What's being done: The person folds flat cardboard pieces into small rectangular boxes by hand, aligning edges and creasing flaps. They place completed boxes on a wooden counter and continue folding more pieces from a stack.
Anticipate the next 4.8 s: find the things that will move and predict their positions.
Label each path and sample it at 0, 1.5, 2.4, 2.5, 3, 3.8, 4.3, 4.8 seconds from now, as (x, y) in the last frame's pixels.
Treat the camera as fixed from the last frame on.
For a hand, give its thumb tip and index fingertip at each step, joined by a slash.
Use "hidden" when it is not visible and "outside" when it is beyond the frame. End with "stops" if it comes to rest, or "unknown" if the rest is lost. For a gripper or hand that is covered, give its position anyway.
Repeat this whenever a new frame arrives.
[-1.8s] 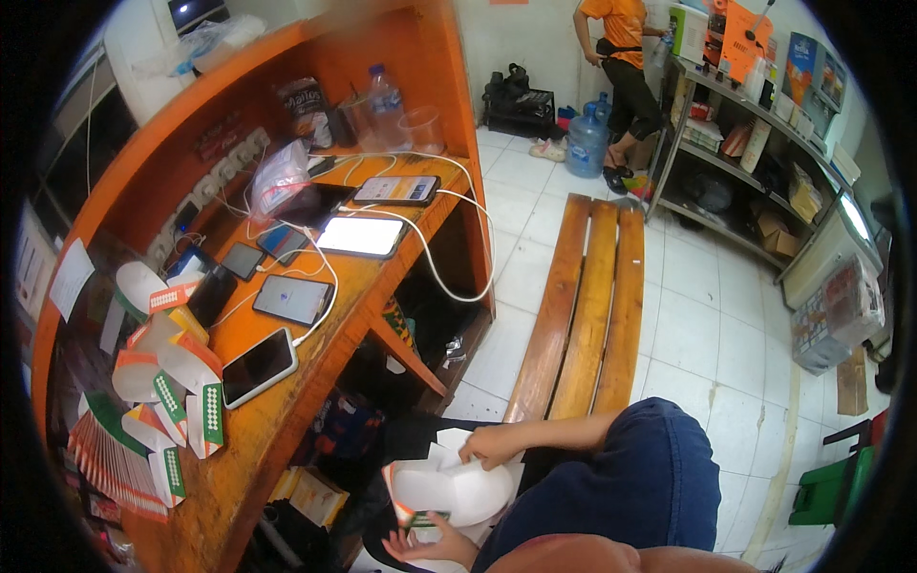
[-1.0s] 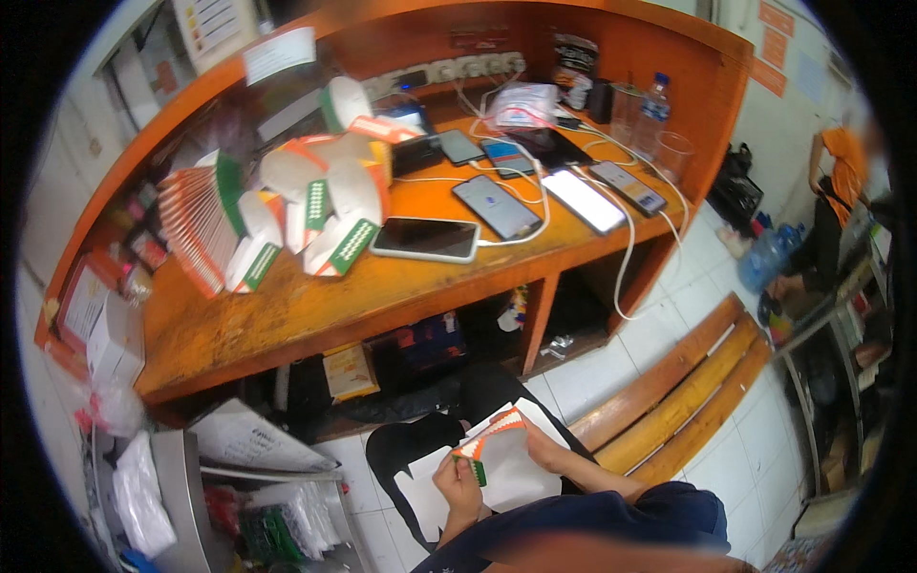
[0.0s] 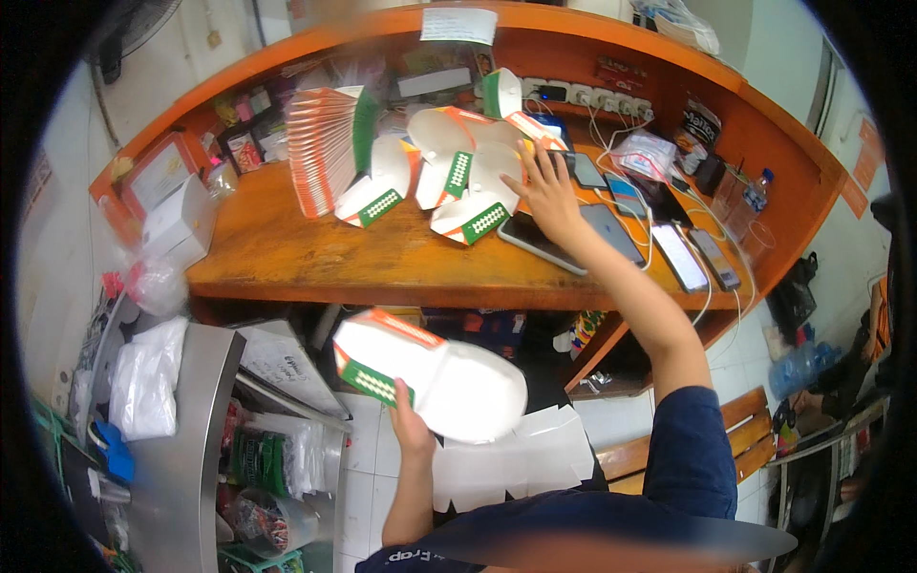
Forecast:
orange, green and white folded box: (430, 378) (359, 271) (323, 284) (319, 285) (321, 305) (349, 255) (356, 251) (375, 251)
orange, green and white folded box: (477, 198) (449, 192) (379, 255) (374, 257) hidden hidden hidden hidden
orange, green and white folded box: (377, 186) (377, 186) (377, 186) (377, 186) (377, 186) (412, 224) (423, 228) (434, 224)
left hand: (397, 381)/(409, 364) (342, 276)/(346, 269) (356, 273)/(349, 265) (344, 272)/(344, 266) (300, 313)/(306, 305) (372, 258)/(384, 246) (366, 251)/(366, 245) (394, 258)/(383, 247)
right hand: (536, 196)/(517, 181) (486, 175)/(474, 160) (403, 307)/(402, 296) (401, 311)/(401, 299) (420, 173)/(415, 161) (434, 283)/(426, 266) (432, 291)/(432, 276) (412, 256)/(405, 214)

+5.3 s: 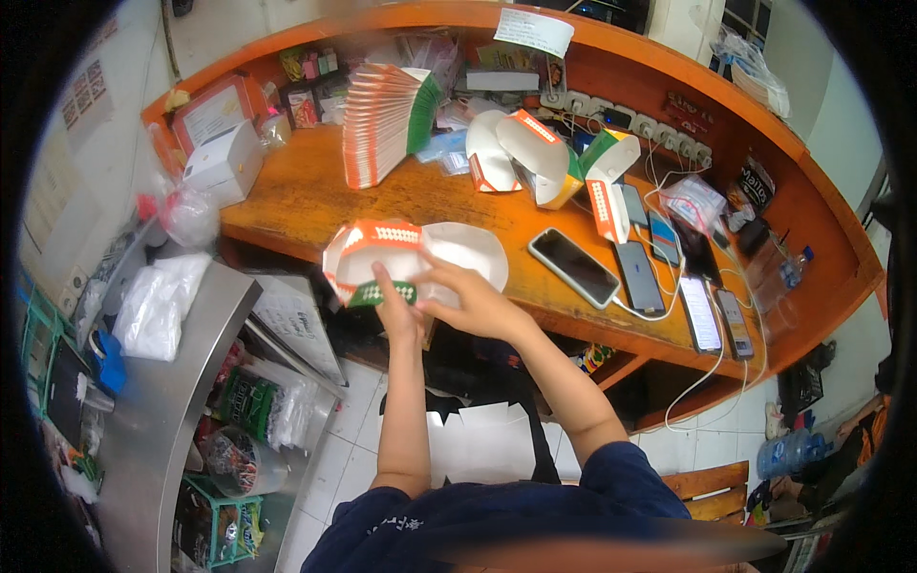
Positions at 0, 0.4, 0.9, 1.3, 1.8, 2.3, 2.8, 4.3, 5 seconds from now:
orange, green and white folded box: (408, 265) (409, 313) (444, 314) (414, 241) (430, 248) (427, 222) (444, 219) (450, 221) (453, 220)
orange, green and white folded box: (539, 155) (539, 155) (539, 155) (533, 147) (426, 213) (429, 211) hidden hidden hidden
orange, green and white folded box: (608, 176) (608, 176) (608, 176) (608, 176) (608, 176) (608, 176) (595, 200) hidden hidden
orange, green and white folded box: (490, 153) (490, 153) (490, 153) (490, 153) (490, 153) (490, 153) (490, 153) (490, 150) (494, 192)
left hand: (375, 264)/(390, 259) (394, 357)/(404, 290) (419, 314)/(427, 295) (378, 226)/(382, 224) (394, 204)/(405, 206) (399, 200)/(409, 205) (418, 207)/(424, 224) (411, 206)/(425, 210) (416, 205)/(428, 208)
right hand: (421, 302)/(413, 272) (433, 338)/(441, 295) (456, 275)/(446, 275) (553, 196)/(561, 191) (463, 284)/(453, 262) (461, 286)/(465, 244) (552, 148)/(588, 185) (490, 195)/(500, 170) (462, 173)/(482, 182)

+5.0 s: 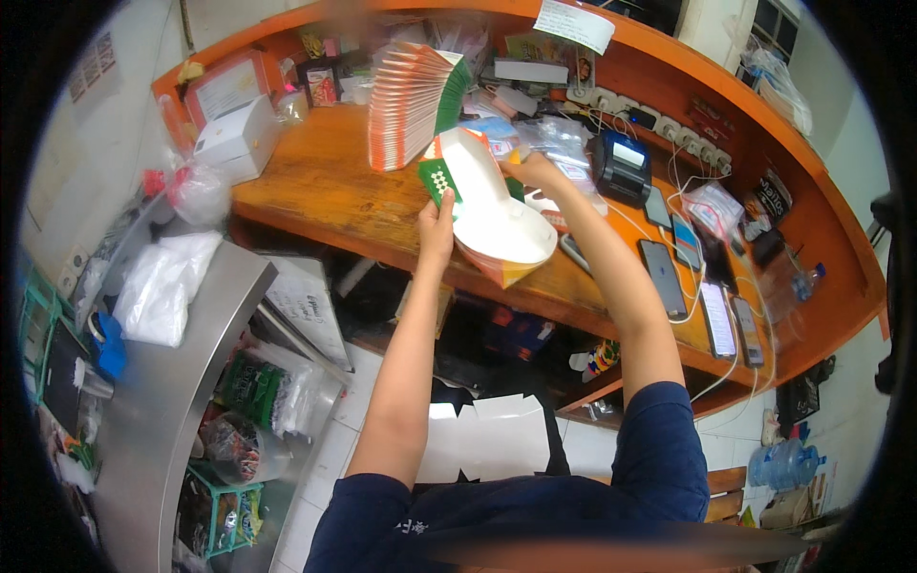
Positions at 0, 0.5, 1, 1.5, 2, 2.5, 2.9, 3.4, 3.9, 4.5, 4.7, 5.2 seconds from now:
orange, green and white folded box: (484, 209) (485, 216) (496, 214) (552, 301) (538, 251) (517, 212) (516, 218) (519, 214) (529, 172) (393, 130) (390, 134) hidden
orange, green and white folded box: (527, 183) (499, 208) hidden hidden hidden hidden hidden hidden hidden hidden hidden hidden
tall stack of nested boxes: (414, 103) (414, 103) (414, 103) (414, 103) (414, 103) (428, 104) (419, 112) (413, 122) (400, 155) (395, 159) (393, 155) (406, 144)
left hand: (448, 191)/(458, 195) (463, 194)/(471, 193) (476, 177)/(478, 183) (543, 291)/(537, 274) (508, 193)/(502, 178) (441, 76)/(426, 33) (435, 118)/(399, 93) (418, 136)/(391, 103) (404, 175)/(386, 139) (406, 187)/(398, 174) (405, 185)/(397, 173) (392, 147)/(378, 138)
right hand: (495, 162)/(513, 172) (539, 284)/(517, 273) (492, 303)/(498, 271) (609, 262)/(588, 252) (542, 259)/(547, 240) (529, 215)/(528, 212) (526, 219)/(526, 216) (533, 216)/(528, 216) (558, 156)/(554, 159) (402, 152)/(388, 143) (392, 157)/(387, 139) (393, 166)/(393, 149)

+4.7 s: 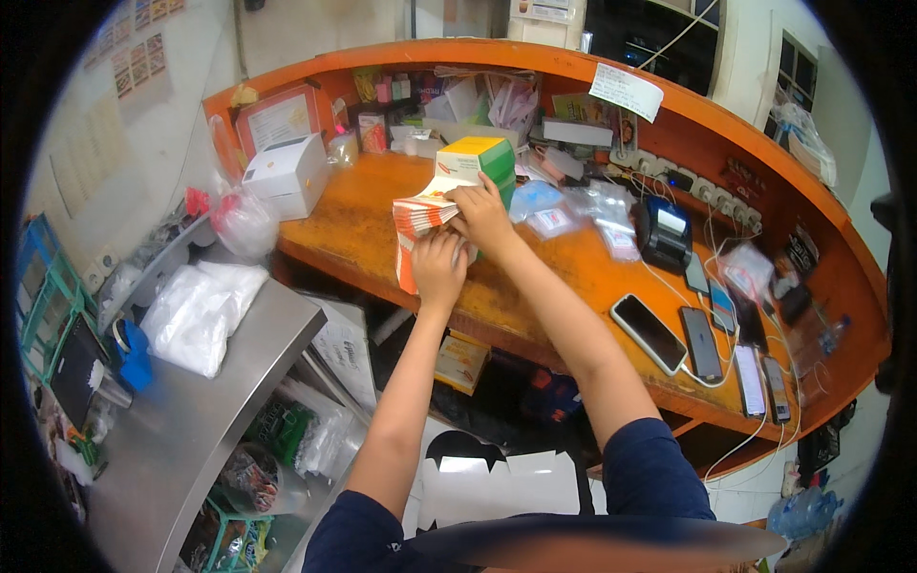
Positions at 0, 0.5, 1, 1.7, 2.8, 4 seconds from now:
tall stack of nested boxes: (453, 215) (468, 205) (454, 217) (456, 209) (451, 171) (451, 171)
left hand: (463, 246)/(457, 233) (456, 208)/(442, 198) (454, 231)/(440, 216) (447, 268)/(425, 223) (490, 458)/(466, 426) (481, 496)/(474, 489)
right hand: (452, 217)/(449, 199) (454, 227)/(454, 209) (474, 183)/(487, 160) (513, 280)/(522, 237) (501, 276)/(498, 255) unknown

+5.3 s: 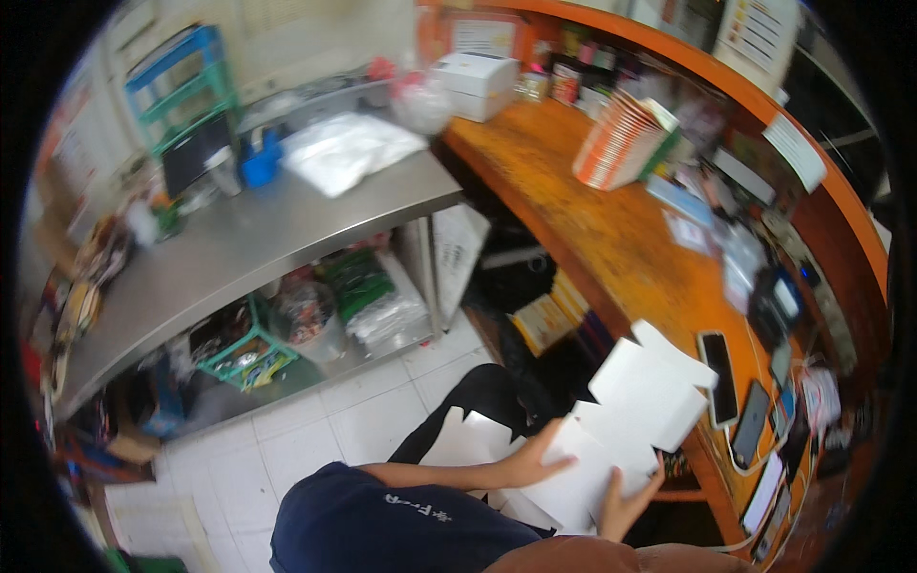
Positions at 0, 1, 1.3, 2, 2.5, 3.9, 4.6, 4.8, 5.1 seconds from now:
printed cardboard box blank: (619, 427) (546, 449) (555, 447) (561, 419) (547, 466) (530, 426) (552, 450) (562, 437) (543, 400)
left hand: (570, 457)/(568, 415) (482, 459)/(480, 458) (484, 450)/(489, 455) (494, 444)/(505, 422) (497, 423)/(503, 418) (498, 424)/(498, 405) (515, 427)/(518, 421) (529, 422)/(533, 417) (489, 436)/(515, 385)
right hand: (617, 472)/(657, 457) (491, 460)/(486, 458) (496, 455)/(496, 451) (513, 431)/(527, 422) (505, 436)/(510, 429) (497, 445)/(497, 442) (520, 441)/(526, 437) (534, 426)/(536, 415) (531, 390)/(529, 387)

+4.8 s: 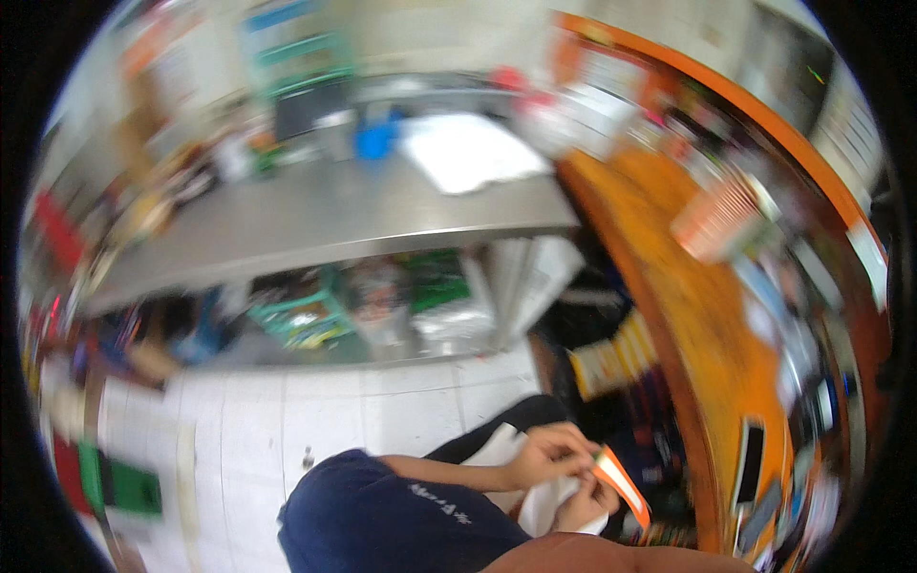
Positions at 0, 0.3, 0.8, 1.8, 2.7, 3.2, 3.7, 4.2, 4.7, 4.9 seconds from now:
printed cardboard box blank: (609, 484) (609, 441) (556, 445) (539, 436) (538, 416) (541, 429) (534, 454) (550, 455) (532, 456) (534, 446)
left hand: (582, 462)/(587, 459) (551, 467)/(585, 425) (514, 444)/(533, 413) (550, 434)/(553, 423) (552, 418)/(554, 409) (559, 458)/(576, 439) (549, 493)/(574, 472) (534, 488)/(534, 488) (528, 481)/(531, 479) (530, 484)/(536, 477)
right hand: (581, 467)/(586, 457) (588, 433)/(585, 429) (544, 416)/(577, 402) (579, 439)/(580, 435) (572, 462)/(577, 460) (594, 472)/(600, 472) (577, 472)/(591, 468) (548, 493)/(562, 484) (540, 480)/(542, 481) (538, 478)/(541, 479)

